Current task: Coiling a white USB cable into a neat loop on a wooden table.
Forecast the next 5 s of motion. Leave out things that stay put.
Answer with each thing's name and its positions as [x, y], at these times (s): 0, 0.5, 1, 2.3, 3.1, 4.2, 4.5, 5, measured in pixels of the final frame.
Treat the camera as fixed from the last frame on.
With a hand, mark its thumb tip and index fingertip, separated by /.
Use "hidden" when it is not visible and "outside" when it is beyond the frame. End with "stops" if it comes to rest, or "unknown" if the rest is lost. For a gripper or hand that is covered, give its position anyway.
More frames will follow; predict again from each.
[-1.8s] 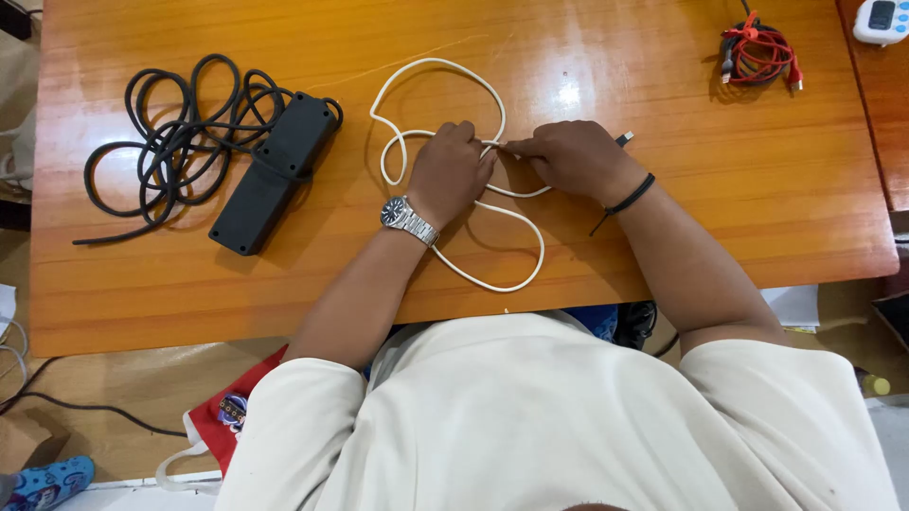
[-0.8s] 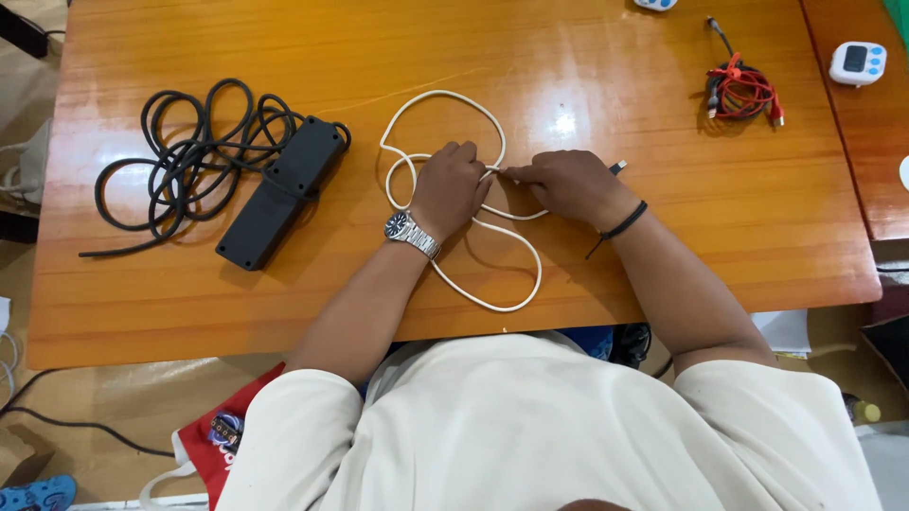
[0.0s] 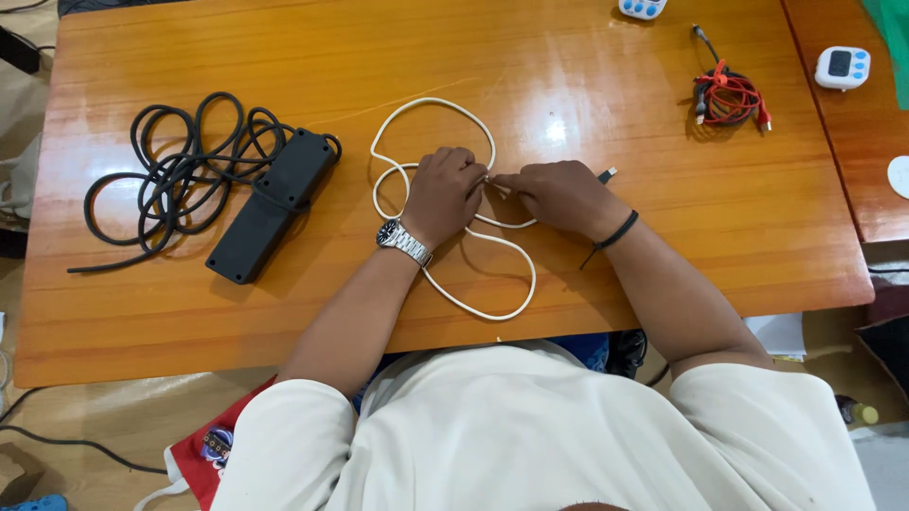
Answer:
white USB cable: [487, 177] [482, 175] [445, 154] [461, 143] [418, 147] [424, 156] [428, 146] [434, 166]
left hand: [480, 186]/[483, 175] [471, 185]/[479, 168] [415, 150]/[422, 143] [464, 172]/[466, 145] [490, 183]/[476, 185] [491, 187]/[478, 192] [481, 177]/[471, 178] [502, 197]/[492, 197]
right hand: [523, 194]/[496, 182] [523, 193]/[498, 180] [520, 192]/[497, 176] [507, 185]/[512, 183] [513, 187]/[521, 192] [513, 173]/[534, 181] [517, 173]/[527, 173] [523, 168]/[531, 169]

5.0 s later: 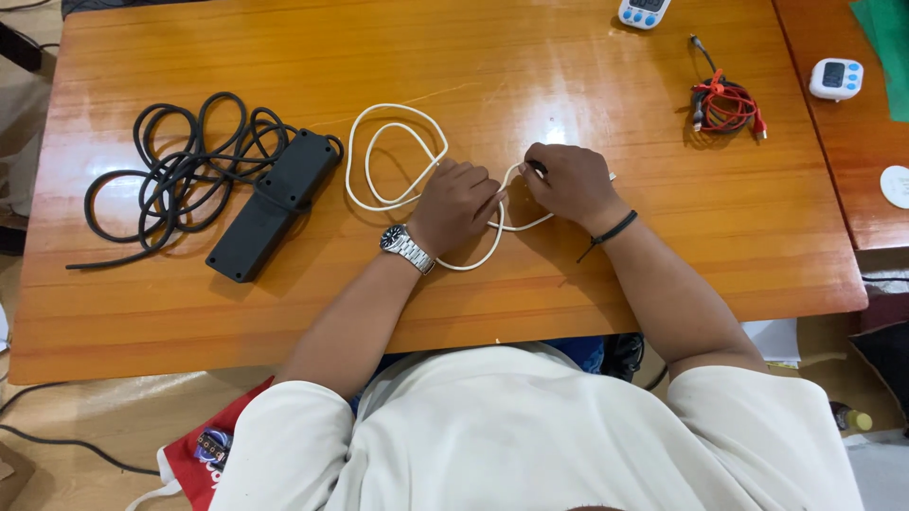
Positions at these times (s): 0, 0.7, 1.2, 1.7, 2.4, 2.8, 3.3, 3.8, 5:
white USB cable: [435, 162] [430, 148] [434, 158] [442, 159] [440, 162] [459, 162] [463, 164] [451, 166] [438, 83]
left hand: [503, 195]/[492, 195] [490, 179]/[481, 177] [495, 190]/[489, 186] [492, 196]/[492, 189] [493, 195]/[495, 185] [453, 159]/[450, 156] [461, 170]/[458, 155] [503, 185]/[507, 171] [337, 89]/[339, 86]
right hand: [523, 166]/[532, 167] [516, 168]/[531, 173] [498, 188]/[498, 179] [507, 190]/[502, 187] [506, 190]/[505, 188] [511, 176]/[516, 180] [511, 176]/[520, 182] [513, 186]/[518, 184] [799, 60]/[773, 74]

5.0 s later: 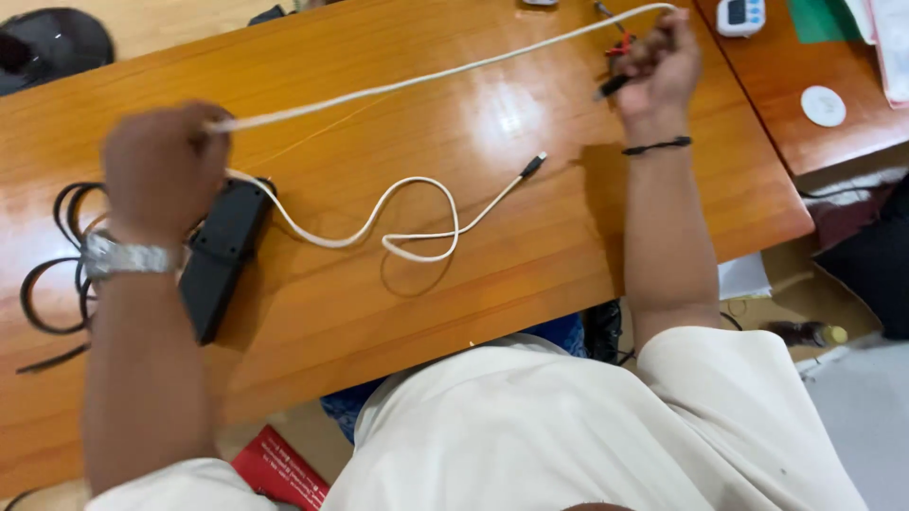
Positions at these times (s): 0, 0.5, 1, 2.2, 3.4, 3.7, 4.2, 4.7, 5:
white USB cable: [334, 102] [214, 161] [340, 86] [311, 101] [260, 182] [269, 163] [282, 156] [293, 200] [279, 201]
right hand: [689, 10]/[669, 28] [758, 27]/[735, 34] [684, 26]/[661, 44] [431, 225]/[431, 221] [487, 129]/[500, 139] [465, 154]/[475, 159] [446, 211]/[443, 207] [459, 178]/[473, 178] [449, 195]/[455, 179]

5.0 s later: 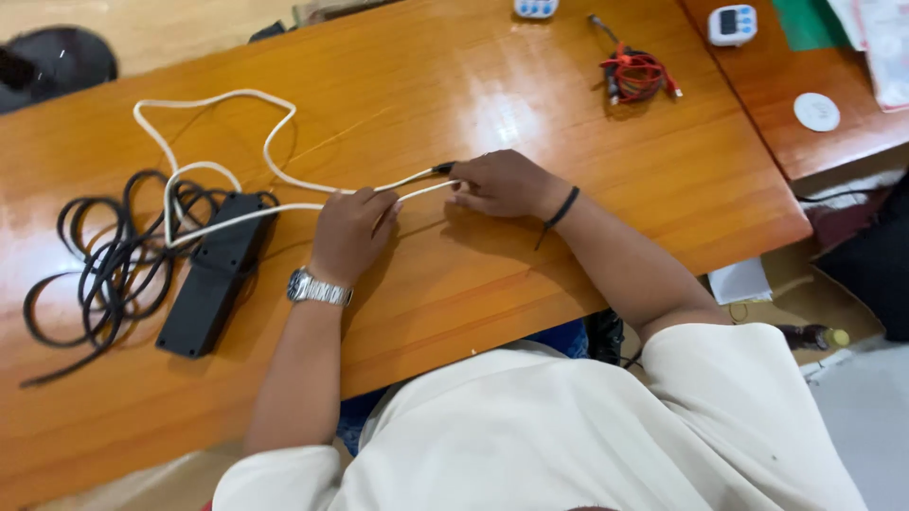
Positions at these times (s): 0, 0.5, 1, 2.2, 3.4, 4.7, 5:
left hand: [397, 203]/[394, 201] [402, 211]/[398, 207] [403, 211]/[399, 210] [407, 217]/[408, 211] [410, 208]/[396, 218] stops

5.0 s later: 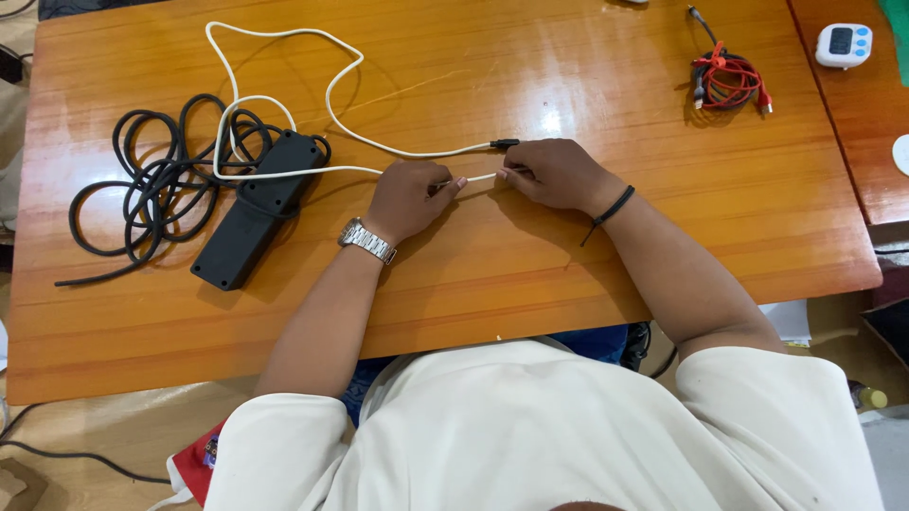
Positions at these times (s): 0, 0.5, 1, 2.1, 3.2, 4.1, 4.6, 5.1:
white USB cable: [330, 168] [321, 162] [343, 169] [317, 171] [320, 167] [316, 162] [314, 158] [317, 164]
left hand: [465, 182]/[446, 192] [423, 152]/[410, 152] [455, 171]/[446, 176] [437, 166]/[412, 192] [443, 180]/[427, 181] [441, 181]/[414, 194] stops
right hand: [501, 174]/[513, 173] [505, 168]/[511, 169] [502, 180]/[520, 178] [505, 180]/[525, 176] [494, 187]/[522, 192] [488, 206]/[515, 194] stops

